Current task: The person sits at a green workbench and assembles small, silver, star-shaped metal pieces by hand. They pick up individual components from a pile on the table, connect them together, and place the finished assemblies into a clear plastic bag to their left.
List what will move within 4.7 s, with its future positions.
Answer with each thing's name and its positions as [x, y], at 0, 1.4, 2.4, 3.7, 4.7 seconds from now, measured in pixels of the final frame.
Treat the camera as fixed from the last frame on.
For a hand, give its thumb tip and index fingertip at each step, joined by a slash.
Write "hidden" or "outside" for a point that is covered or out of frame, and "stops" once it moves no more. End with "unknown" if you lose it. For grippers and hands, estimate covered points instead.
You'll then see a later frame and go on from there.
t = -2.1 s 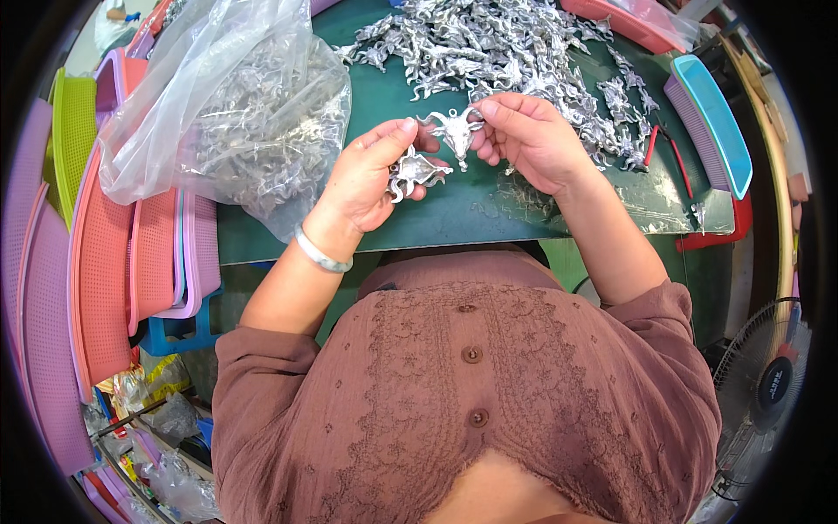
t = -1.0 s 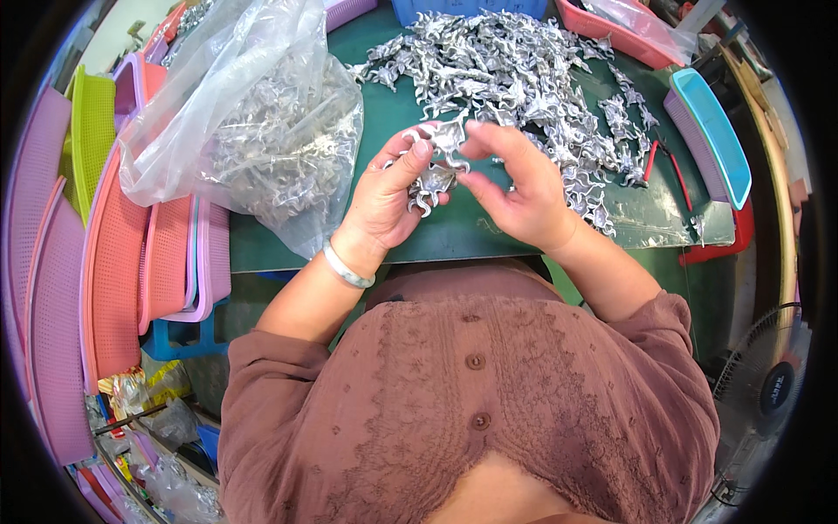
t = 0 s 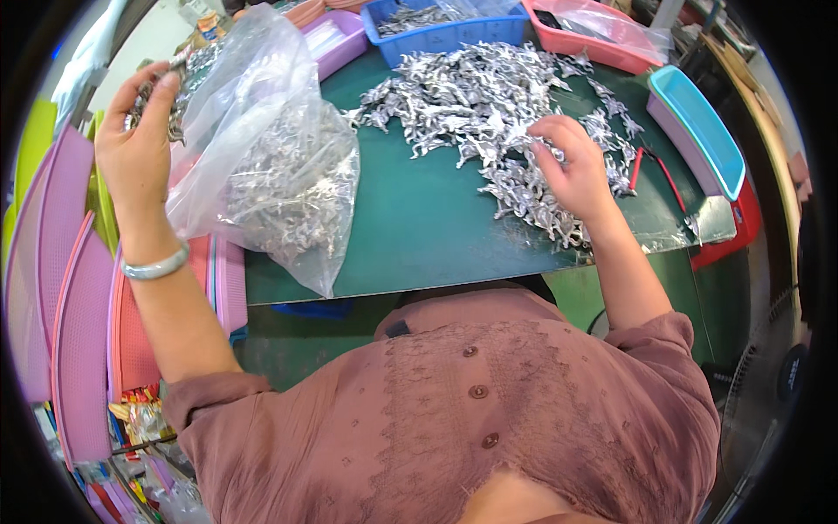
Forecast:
silver bull-skull pendant: hidden [476, 170] [468, 174] [450, 183] [436, 202]
left hand: [173, 84]/[167, 67] [458, 165]/[470, 166] [436, 164]/[459, 167] [399, 148]/[450, 144] [419, 171]/[455, 166]
right hand: [540, 146]/[537, 133] [499, 167]/[480, 146] [491, 158]/[479, 156] [480, 203]/[467, 200] [504, 137]/[497, 111]

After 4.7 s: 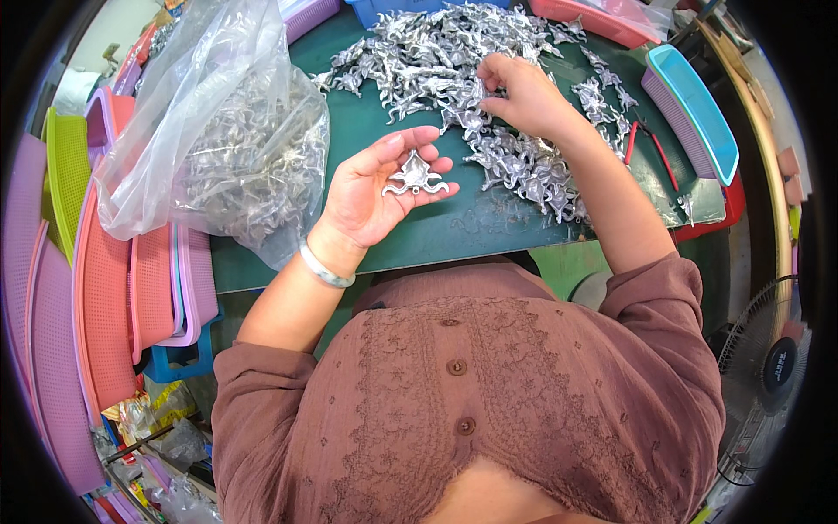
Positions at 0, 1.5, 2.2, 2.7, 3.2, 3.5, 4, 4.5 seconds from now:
silver bull-skull pendant: [415, 174] [407, 169] [405, 174] [413, 169] [409, 175] [405, 183] [403, 182] [407, 190]
silver bull-skull pendant: hidden [441, 137] [445, 144] [429, 133] [418, 147] [406, 162] [404, 162] [402, 176]
left hand: [395, 139]/[435, 133] [402, 123]/[419, 130] [398, 126]/[421, 137] [387, 120]/[427, 123] [384, 121]/[424, 120] [391, 136]/[411, 135] [383, 137]/[407, 129] [402, 137]/[420, 131]
right hand: [488, 101]/[481, 74] [474, 110]/[456, 116] [473, 112]/[465, 129] [467, 131]/[451, 122] [458, 159]/[446, 142] [475, 109]/[469, 100] [468, 107]/[464, 100] [488, 56]/[478, 59]

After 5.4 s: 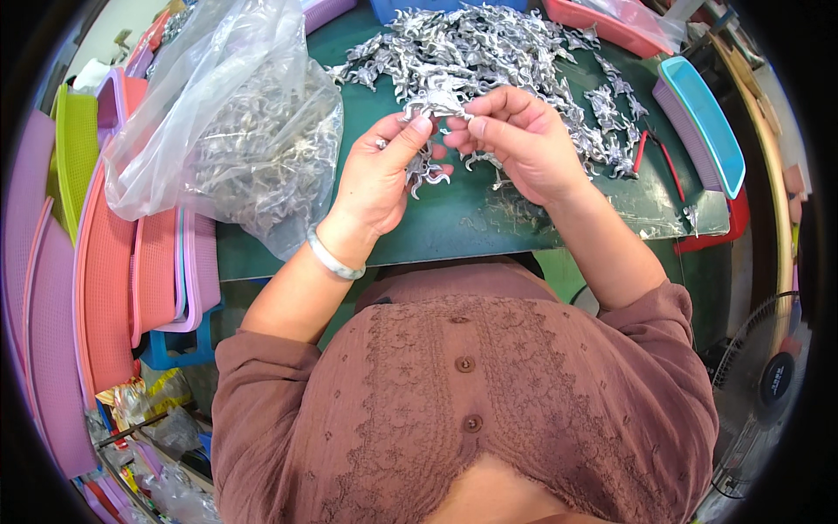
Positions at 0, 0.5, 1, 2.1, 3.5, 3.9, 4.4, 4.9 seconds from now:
silver bull-skull pendant: [424, 170] [420, 180] [426, 187] [429, 201] [394, 167] [111, 62] hidden hidden
silver bull-skull pendant: [418, 162] [413, 172] [418, 177] [423, 191] [380, 161] [111, 57] hidden hidden
silver bull-skull pendant: [439, 103] [434, 136] [436, 129] [447, 137] [384, 114] [118, 43] hidden hidden
left hand: [420, 120]/[437, 119] [414, 127]/[432, 133] [410, 129]/[436, 133] [441, 156]/[447, 149] [391, 135]/[380, 64] [141, 47]/[132, 16] [270, 79]/[269, 46] [441, 162]/[455, 147]
right hand: [478, 121]/[469, 113] [455, 157]/[449, 154] [474, 118]/[459, 114] [481, 116]/[466, 112] [496, 121]/[488, 110] [500, 128]/[489, 119] [491, 127]/[489, 122] [481, 138]/[481, 144]

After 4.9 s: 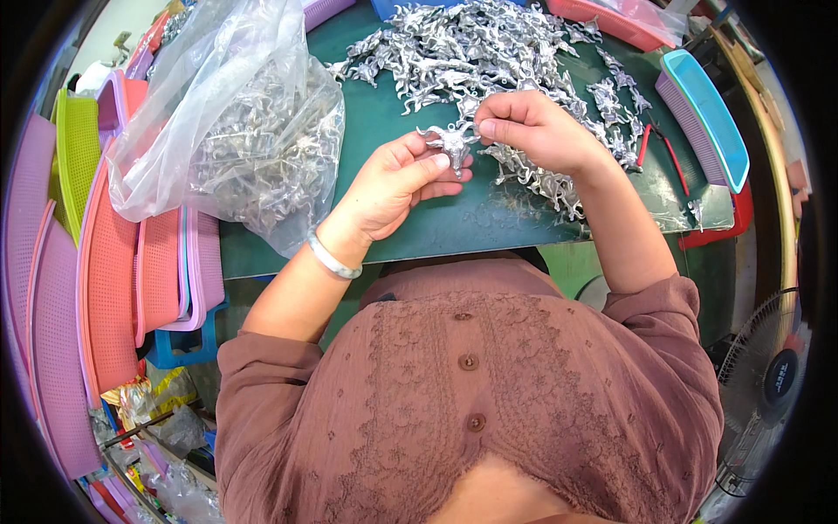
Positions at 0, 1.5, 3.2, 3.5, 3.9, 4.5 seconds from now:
silver bull-skull pendant: [454, 144] [431, 177] [421, 184] [419, 183] [417, 182] [429, 183]
silver bull-skull pendant: hidden hidden [465, 149] [463, 146] [462, 140] [457, 133]
left hand: [442, 156]/[457, 142] [374, 119]/[445, 126] [422, 134]/[445, 152] [423, 140]/[442, 146] [424, 141]/[439, 146] [425, 134]/[454, 142]
right hand: [482, 132]/[483, 138] [513, 155]/[509, 140] [494, 123]/[478, 127] [495, 120]/[478, 122] [497, 119]/[481, 119] [492, 136]/[481, 125]

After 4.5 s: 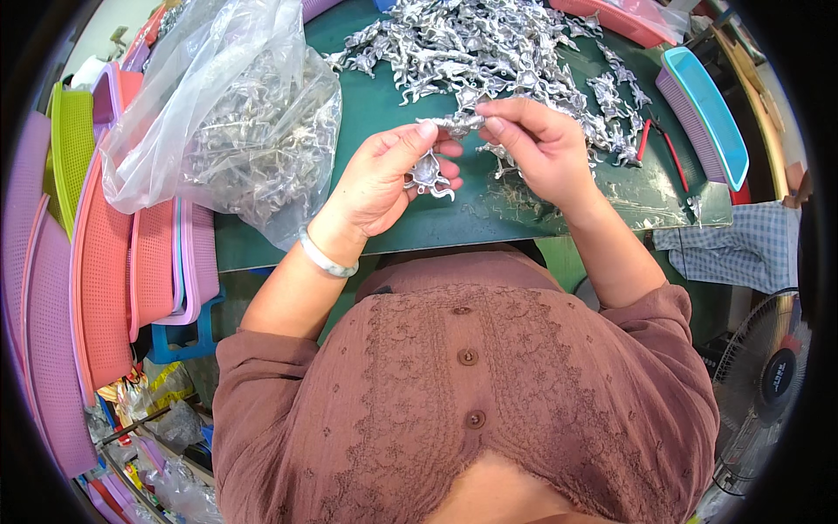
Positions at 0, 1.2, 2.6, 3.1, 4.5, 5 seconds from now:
silver bull-skull pendant: [456, 123] [429, 153] [406, 160] [414, 168] [408, 162] [406, 162]
silver bull-skull pendant: hidden hidden [443, 135] [460, 148] [449, 114] [444, 118]
left hand: [424, 123]/[453, 132] [416, 128]/[433, 125] [412, 126]/[425, 132] [423, 127]/[437, 138] [403, 125]/[428, 114] [403, 128]/[426, 114]
right hand: [492, 126]/[481, 115] [496, 137]/[481, 118] [480, 146]/[479, 131] [487, 119]/[473, 126] [488, 145]/[479, 126] [485, 152]/[478, 134]

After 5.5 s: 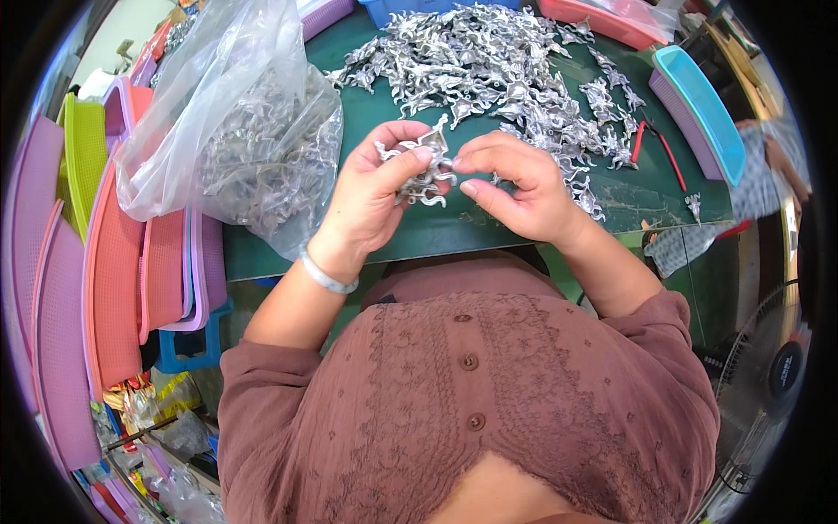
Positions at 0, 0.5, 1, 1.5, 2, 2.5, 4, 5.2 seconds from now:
silver bull-skull pendant: [422, 187] [106, 53] hidden hidden hidden hidden hidden hidden
silver bull-skull pendant: [412, 172] [109, 46] hidden hidden hidden hidden hidden hidden
silver bull-skull pendant: [432, 148] [122, 32] hidden hidden hidden hidden hidden hidden
silver bull-skull pendant: hidden hidden hidden [454, 122] [436, 142] [444, 149] [413, 186] [443, 198]
left hand: [422, 147]/[423, 132] [132, 47]/[129, 22] [251, 73]/[248, 45] [451, 146]/[446, 107] [425, 149]/[460, 146] [392, 128]/[466, 157] [401, 148]/[439, 149] [458, 154]/[474, 163]
right hand: [474, 183]/[467, 167] [547, 98]/[547, 84] [530, 90]/[538, 90] [464, 118]/[467, 127] [473, 128]/[463, 126] [476, 127]/[469, 130] [515, 158]/[505, 143] [480, 148]/[477, 145]

